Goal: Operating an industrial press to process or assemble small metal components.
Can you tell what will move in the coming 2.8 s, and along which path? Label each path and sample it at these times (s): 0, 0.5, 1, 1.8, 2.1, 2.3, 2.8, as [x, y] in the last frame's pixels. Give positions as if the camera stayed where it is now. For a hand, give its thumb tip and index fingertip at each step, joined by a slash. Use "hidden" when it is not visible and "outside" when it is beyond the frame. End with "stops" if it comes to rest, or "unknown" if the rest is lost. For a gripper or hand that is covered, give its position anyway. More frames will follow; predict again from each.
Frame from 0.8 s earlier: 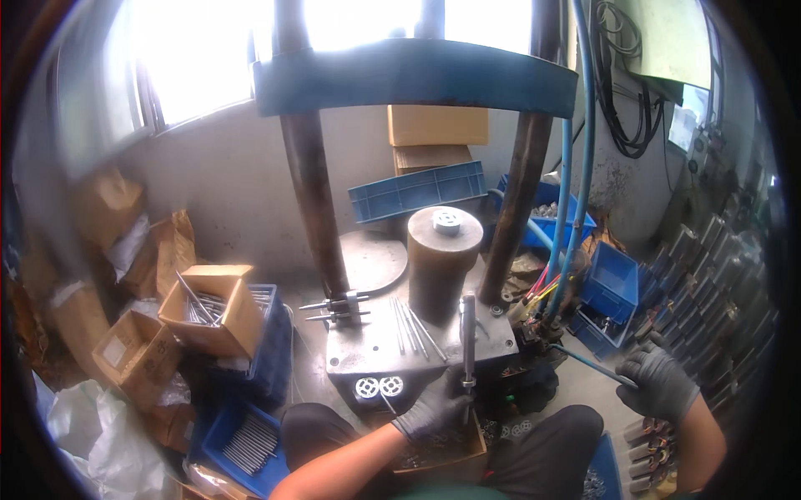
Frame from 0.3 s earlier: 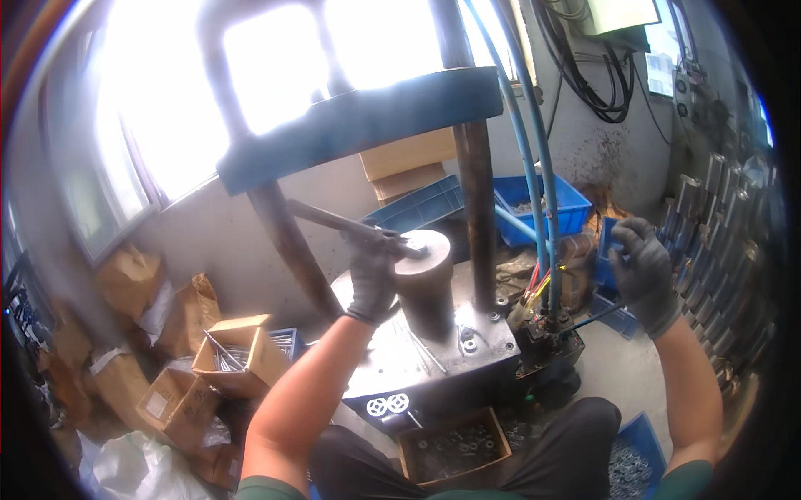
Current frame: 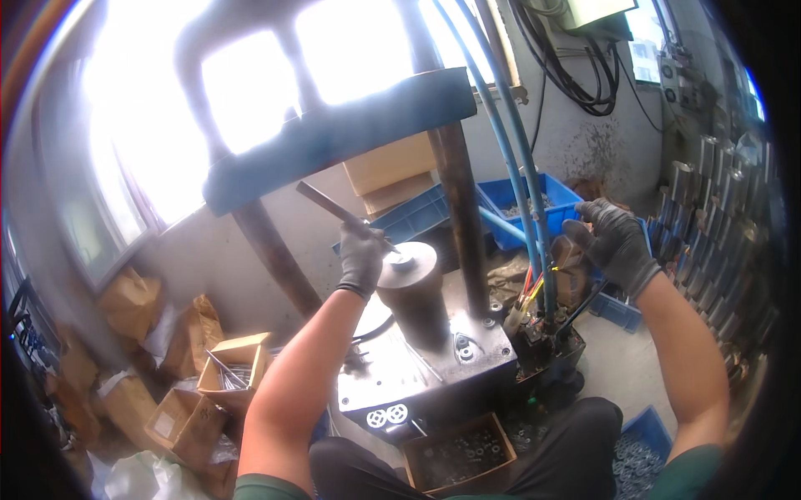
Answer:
long metal rod assembly: [347, 217] [368, 198] [380, 202] [389, 196] stops
blue press control lever: [583, 304] [583, 304] [573, 350] [571, 371] [571, 377] [566, 377] [562, 377]
left hand: [374, 230]/[363, 220] [388, 225]/[381, 212] [394, 228]/[385, 215] [404, 231]/[399, 230] [404, 229]/[400, 229] stops
right hand: [569, 228]/[581, 209] [601, 305]/[606, 287] [607, 391]/[610, 367] [617, 425]/[619, 416] [613, 438]/[622, 434] [613, 435]/[621, 431] [611, 429]/[623, 424]

